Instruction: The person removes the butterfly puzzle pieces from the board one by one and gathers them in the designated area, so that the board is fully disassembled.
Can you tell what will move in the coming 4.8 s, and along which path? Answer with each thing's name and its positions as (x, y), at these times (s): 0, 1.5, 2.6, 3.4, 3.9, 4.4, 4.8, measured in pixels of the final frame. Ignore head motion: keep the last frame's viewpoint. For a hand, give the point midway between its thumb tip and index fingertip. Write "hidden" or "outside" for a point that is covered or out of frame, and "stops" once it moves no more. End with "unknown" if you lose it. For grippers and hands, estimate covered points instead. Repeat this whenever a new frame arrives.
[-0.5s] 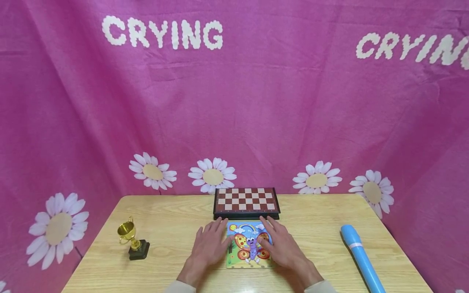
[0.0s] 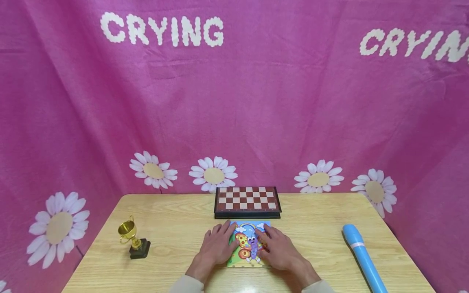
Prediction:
puzzle piece with sun: (236, 230) (236, 230) (236, 230) (236, 228) (236, 226) (235, 229) (235, 240)

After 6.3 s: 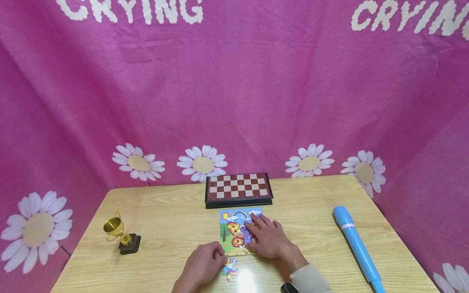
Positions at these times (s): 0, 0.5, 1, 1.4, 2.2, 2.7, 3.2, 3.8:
puzzle piece with rainbow: (241, 216) (241, 216) (241, 216) (241, 216) (241, 216) (241, 214) (239, 217) (237, 228)
left hand: (228, 253) (231, 234) (234, 223) (237, 219) (239, 217) (241, 212) (239, 212) (237, 222)
right hand: (248, 229) (249, 225) (255, 222) stops

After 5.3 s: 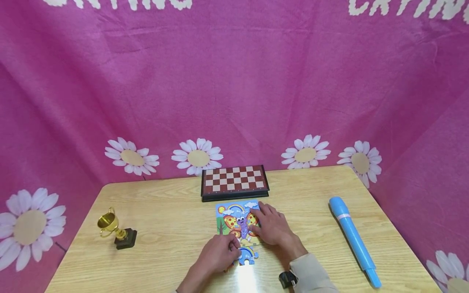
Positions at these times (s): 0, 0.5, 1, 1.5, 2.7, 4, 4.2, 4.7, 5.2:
puzzle piece with cloud and wing tip: (251, 208) (251, 208) (251, 208) (251, 208) (251, 208) (250, 207) (247, 210) (244, 216) (246, 231)
left hand: (242, 247) (241, 238) (240, 226) (245, 217) (251, 212) (249, 201) (248, 202) (244, 207) (245, 223)

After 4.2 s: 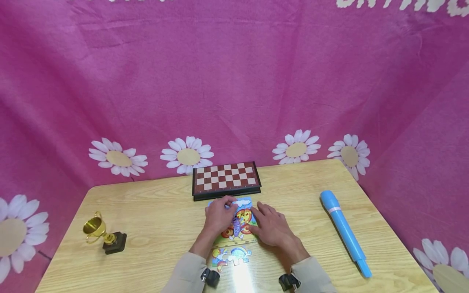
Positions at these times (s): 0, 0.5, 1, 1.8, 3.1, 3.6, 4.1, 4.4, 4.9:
puzzle piece with cloud and wing tip: (240, 208) (236, 214) (239, 229) (253, 250) (260, 257) stops
left hand: (241, 200) (237, 205) (238, 221) (252, 240) (229, 223) (221, 218) stops
right hand: (252, 213) (252, 213) (253, 213) (253, 213) (253, 214) (252, 214) (245, 218) (241, 222) (241, 223)

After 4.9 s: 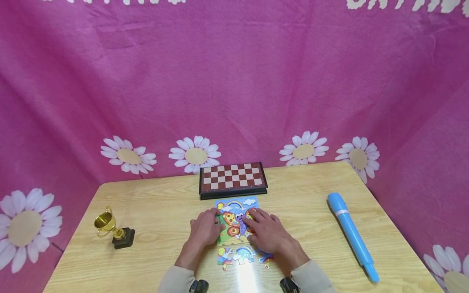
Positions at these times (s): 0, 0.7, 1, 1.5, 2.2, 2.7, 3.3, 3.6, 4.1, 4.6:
puzzle piece with tree and yellow wing: (226, 220) (227, 219) (226, 219) (226, 221) (227, 220) (228, 220) (225, 233) (225, 247) (225, 262) (227, 273)
left hand: (226, 216) (227, 217) (226, 220) (226, 220) (226, 219) (226, 217) (224, 228) (224, 240) (223, 254) (224, 264)

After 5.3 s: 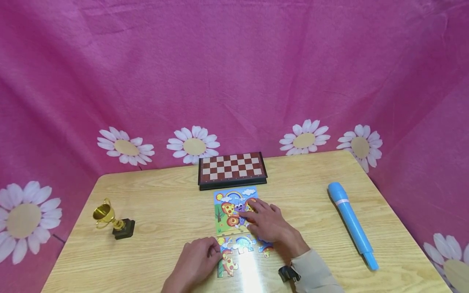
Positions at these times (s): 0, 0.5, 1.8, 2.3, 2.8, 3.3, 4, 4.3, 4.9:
puzzle piece with purple butterfly face: (239, 208) (239, 208) (239, 208) (239, 208) (239, 209) (238, 211) (237, 214) (240, 227) (243, 246)
left hand: (225, 249) (229, 227) (238, 207) (239, 208) (238, 208) (236, 203) (237, 206) (238, 214) (242, 230)

